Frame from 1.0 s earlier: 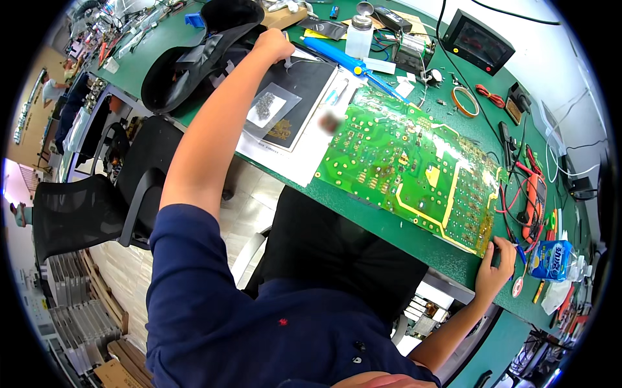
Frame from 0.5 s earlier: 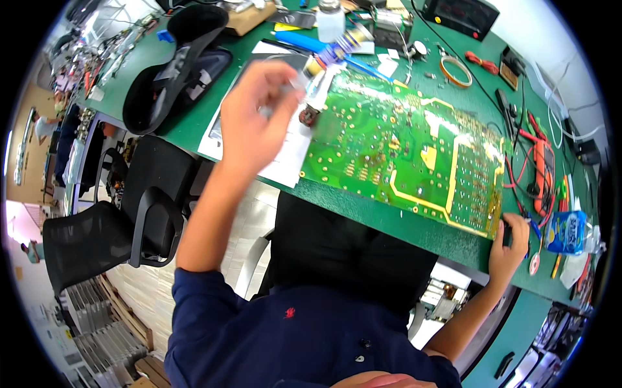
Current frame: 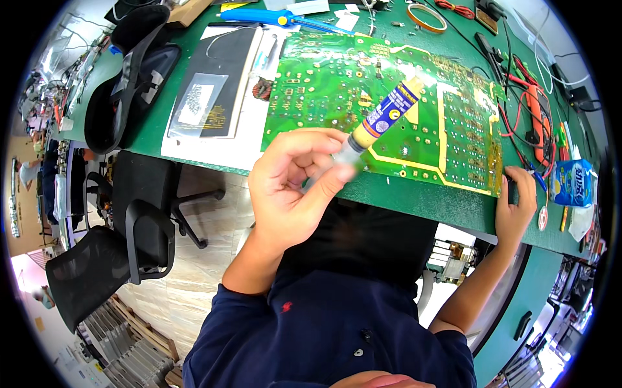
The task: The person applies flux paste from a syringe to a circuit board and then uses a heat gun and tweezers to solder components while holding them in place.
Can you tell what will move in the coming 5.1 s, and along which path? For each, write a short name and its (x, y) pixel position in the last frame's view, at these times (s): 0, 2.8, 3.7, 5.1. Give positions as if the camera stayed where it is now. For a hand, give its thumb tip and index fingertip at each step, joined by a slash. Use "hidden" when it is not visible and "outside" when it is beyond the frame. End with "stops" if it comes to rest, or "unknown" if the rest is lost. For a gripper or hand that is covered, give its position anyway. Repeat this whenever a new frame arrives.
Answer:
flux paste syringe with blue label: (365, 135) (397, 185) (463, 222) (476, 247)
small translucent syringe cap: (418, 79) (447, 148) (499, 214) hidden
left hand: (348, 173)/(333, 146) (373, 210)/(367, 186) (439, 234)/(453, 214) (462, 256)/(469, 235)
right hand: (507, 179)/(510, 172) (545, 371)/(534, 373) (501, 221)/(505, 204) (501, 236)/(510, 239)

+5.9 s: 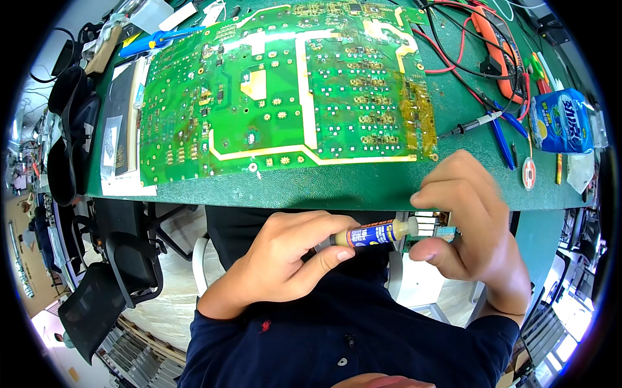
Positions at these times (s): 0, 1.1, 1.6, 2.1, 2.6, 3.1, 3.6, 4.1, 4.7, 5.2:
flux paste syringe with blue label: (356, 237) (349, 235) (344, 233) (346, 232) (345, 232) (342, 229) (338, 225) (340, 223) (427, 175) (494, 174)
small translucent syringe cap: (412, 226) (412, 223) (411, 226) (411, 226) (409, 224) (463, 186) (466, 153) (474, 146) stops
left hand: (352, 251)/(357, 229) (348, 249)/(350, 222) (346, 251)/(347, 224) (349, 253)/(349, 222) (347, 252)/(349, 221) (341, 246)/(348, 219) (338, 242)/(343, 218) (340, 240)/(347, 215) (430, 197)/(455, 183) (508, 169)/(517, 207)
right hand: (401, 257)/(424, 206) (407, 245)/(418, 204) (411, 237)/(413, 213) (412, 232)/(414, 213) (411, 229)/(413, 212) (467, 201)/(469, 172) (477, 163)/(476, 146) (490, 167)/(494, 152) (459, 329)/(509, 263) (483, 363)/(540, 206)

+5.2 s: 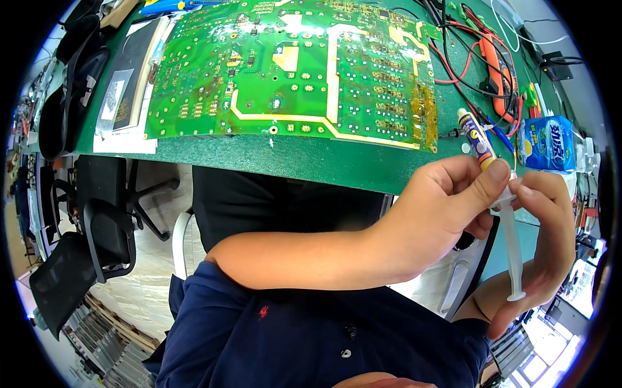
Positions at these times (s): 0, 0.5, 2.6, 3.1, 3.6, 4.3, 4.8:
flux paste syringe with blue label: (487, 163) (505, 170) (485, 103) (481, 98) (483, 96) stops
left hand: (500, 157)/(505, 194) (509, 153)/(500, 189) (476, 128)/(481, 129) (468, 129)/(474, 128) (459, 114)/(465, 113) (452, 115)/(458, 112) (444, 115)/(451, 110)
right hand: (478, 337)/(525, 189) (561, 303)/(540, 146) (510, 110)/(518, 96) unknown

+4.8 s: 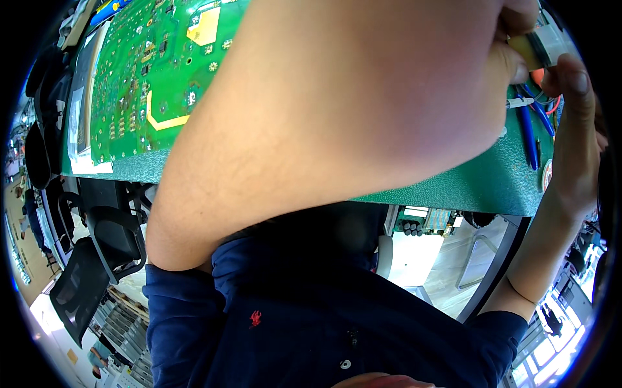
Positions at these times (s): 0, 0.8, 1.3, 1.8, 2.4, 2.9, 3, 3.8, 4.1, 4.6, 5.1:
left hand: (479, 82)/(490, 74) (468, 79)/(480, 67) (467, 73)/(479, 62) (464, 67)/(474, 50) (441, 55)/(455, 38) (438, 52)/(453, 32) (451, 60)/(464, 40) (429, 41)/(441, 16) (436, 38)/(447, 14) (445, 37)/(457, 12) (435, 20)/outside
right hand: (551, 61)/(549, 44) (564, 75)/(560, 58) (563, 68)/(561, 54) (552, 66)/(555, 57) unknown

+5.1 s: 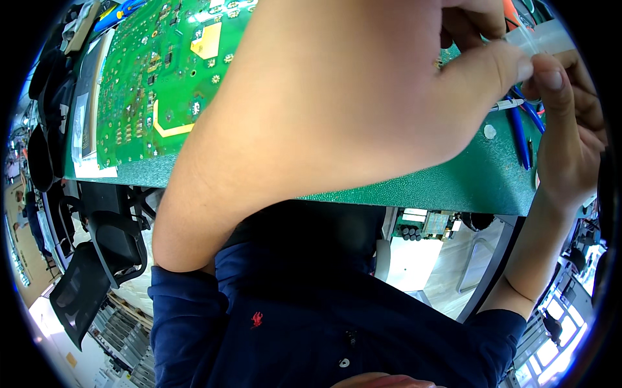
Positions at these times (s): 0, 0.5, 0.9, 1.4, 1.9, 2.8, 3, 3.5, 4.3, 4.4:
flux paste syringe with blue label: (520, 42) (511, 50) (512, 44) (510, 52) (502, 50) (501, 51) (505, 51) (503, 47) stops
left hand: (413, 32)/(424, 5) (422, 12)/outside (411, 11)/outside (418, 9)/outside (414, 3)/outside (418, 34)/outside (396, 38)/outside (396, 13)/outside (383, 15)/outside (405, 18)/outside

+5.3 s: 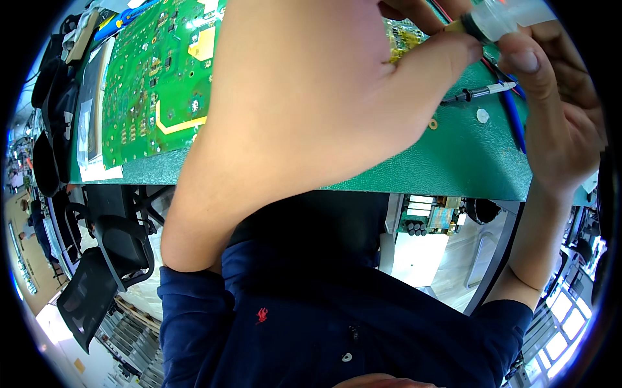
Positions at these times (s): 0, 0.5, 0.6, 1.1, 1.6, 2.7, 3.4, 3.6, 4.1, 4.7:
flux paste syringe with blue label: (471, 25) (450, 13) (456, 16) (445, 4) (419, 11) (413, 17) (420, 13) outside outside outside
left hand: (354, 10)/outside (388, 17)/outside (384, 12)/outside outside outside (393, 6)/outside (376, 4)/outside (326, 4)/outside (331, 43)/outside outside
right hand: (487, 20)/outside (544, 44)/(533, 26) (536, 32)/(524, 15) outside (509, 1)/outside (504, 3)/(500, 0) (506, 2)/(501, 1) (509, 4)/(504, 4) unknown

